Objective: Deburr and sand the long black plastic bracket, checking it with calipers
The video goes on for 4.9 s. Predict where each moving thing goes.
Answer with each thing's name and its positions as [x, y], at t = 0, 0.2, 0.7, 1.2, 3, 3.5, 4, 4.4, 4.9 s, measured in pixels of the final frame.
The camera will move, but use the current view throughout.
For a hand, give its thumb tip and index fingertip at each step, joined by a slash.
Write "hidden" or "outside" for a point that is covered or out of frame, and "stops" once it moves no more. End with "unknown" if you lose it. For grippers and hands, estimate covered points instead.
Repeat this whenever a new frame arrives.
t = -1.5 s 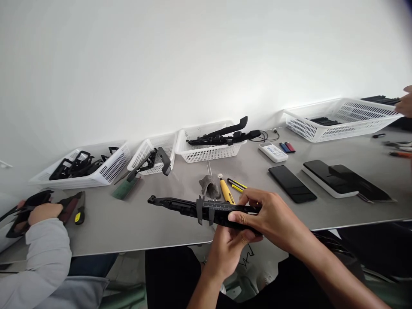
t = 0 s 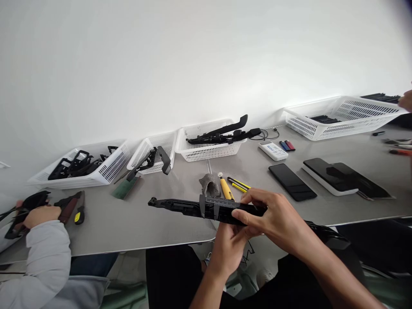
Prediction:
long black plastic bracket: [227, 215] [226, 216] [227, 216] [228, 217] hidden [224, 126] [216, 130] stops
long black plastic bracket: [164, 158] [164, 158] [164, 158] [164, 158] [164, 158] [164, 158] [164, 158] [163, 157] [199, 157]
black caliper: [230, 206] [230, 206] [229, 207] [230, 208] [256, 187] [256, 187] [256, 187] [255, 183] [257, 181]

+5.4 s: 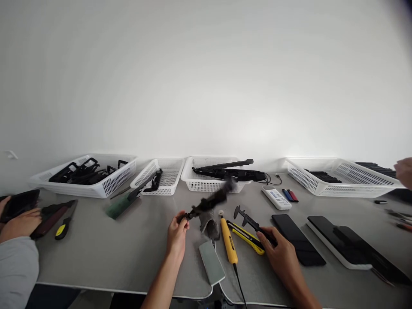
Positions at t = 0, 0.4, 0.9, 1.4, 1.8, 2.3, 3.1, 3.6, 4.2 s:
long black plastic bracket: [207, 204] [221, 268] [218, 276] [214, 282] [213, 285] [216, 286] [219, 291] [220, 295] [221, 300]
black caliper: [263, 232] [249, 225] [227, 225] [227, 225] [227, 224] [225, 221] [228, 218] [227, 219] [229, 227]
left hand: [190, 215]/[185, 212] [206, 219]/[205, 211] [206, 221]/[207, 213] stops
right hand: [257, 232]/[258, 232] [245, 228]/[249, 228] [227, 227]/[230, 227] [227, 229]/[232, 229] [227, 228]/[232, 228] [225, 226]/[231, 223] [228, 223]/[233, 221] [227, 226]/[232, 222] [233, 235]/[237, 230]

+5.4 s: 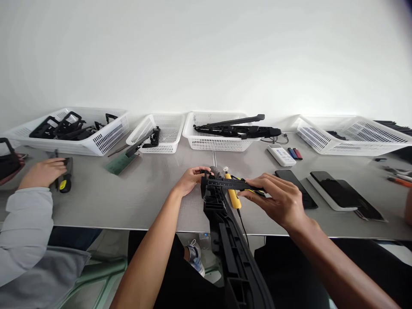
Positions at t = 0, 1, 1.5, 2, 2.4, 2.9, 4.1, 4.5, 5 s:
long black plastic bracket: [227, 236] [230, 240] [232, 241] [235, 244] [238, 245] [238, 233] hidden [207, 195] [201, 179]
black caliper: [241, 185] [257, 183] [291, 213] [296, 216] [297, 214] [282, 170] [271, 182] stops
yellow and black utility knife: [251, 189] [251, 189] [251, 189] [251, 189] [251, 189] [251, 189] [251, 189] [251, 189] [245, 180]
right hand: [240, 193]/[244, 188] [259, 191]/[261, 185] [295, 225]/[295, 213] [309, 237]/[301, 233] [322, 248]/[304, 230] [279, 179]/[283, 179] unknown

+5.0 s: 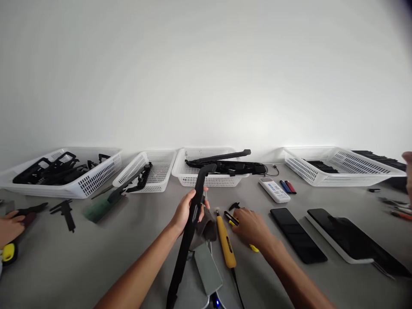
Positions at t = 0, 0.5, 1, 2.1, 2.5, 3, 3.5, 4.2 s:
yellow and black utility knife: [239, 227] [221, 201] [223, 197] [225, 194] [224, 195] [226, 194] stops
left hand: [196, 191]/[207, 191] [196, 196]/[198, 192] [191, 198]/[205, 202] [198, 204]/[209, 207] [195, 203]/[206, 208] stops
right hand: [239, 226]/[235, 223] [223, 193]/[222, 194] [222, 202]/[218, 191] [221, 196]/[226, 197] [221, 196]/[227, 200] unknown

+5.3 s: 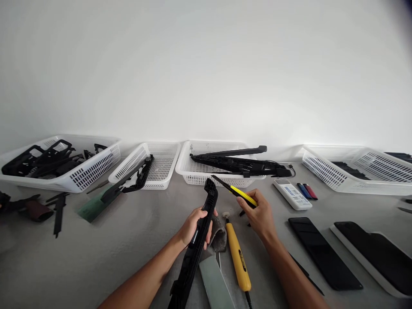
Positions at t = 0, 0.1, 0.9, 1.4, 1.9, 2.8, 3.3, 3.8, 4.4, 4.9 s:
yellow and black utility knife: [242, 196] [241, 198] [244, 199] [240, 200] [244, 199] [240, 204] [238, 207] [236, 207] stops
left hand: [207, 210]/[217, 216] [207, 210]/[217, 216] [205, 205]/[217, 204] [198, 202]/[211, 197] [198, 203]/[211, 198] [194, 201]/[207, 195] [194, 199]/[208, 194] [194, 199]/[204, 200] [189, 193]/[205, 200] [187, 193]/[205, 201]
right hand: [237, 197]/[244, 202] [236, 198]/[243, 202] [240, 200]/[243, 202] [235, 204]/[241, 204] [241, 201]/[242, 199] [237, 207]/[238, 206] [234, 208]/[235, 208] [232, 210]/[233, 211] [228, 213]/[229, 214] [228, 212]/[230, 214]

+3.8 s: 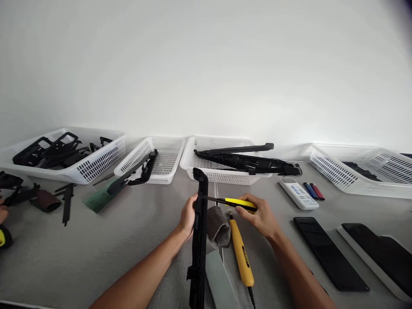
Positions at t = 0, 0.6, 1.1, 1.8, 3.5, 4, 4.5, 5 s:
yellow and black utility knife: [240, 203] [236, 206] [237, 204] [236, 206] [240, 201] [245, 198] [246, 196] [239, 209]
left hand: [197, 193]/[208, 195] [193, 188]/[208, 195] [191, 187]/[208, 196] [190, 187]/[209, 197] unknown
right hand: [236, 206]/[237, 207] [232, 208]/[233, 210] [232, 208]/[234, 210] [232, 209]/[233, 211] [237, 204]/[239, 206] [240, 200]/[242, 203] [242, 198]/[244, 201] [236, 210]/[237, 214]

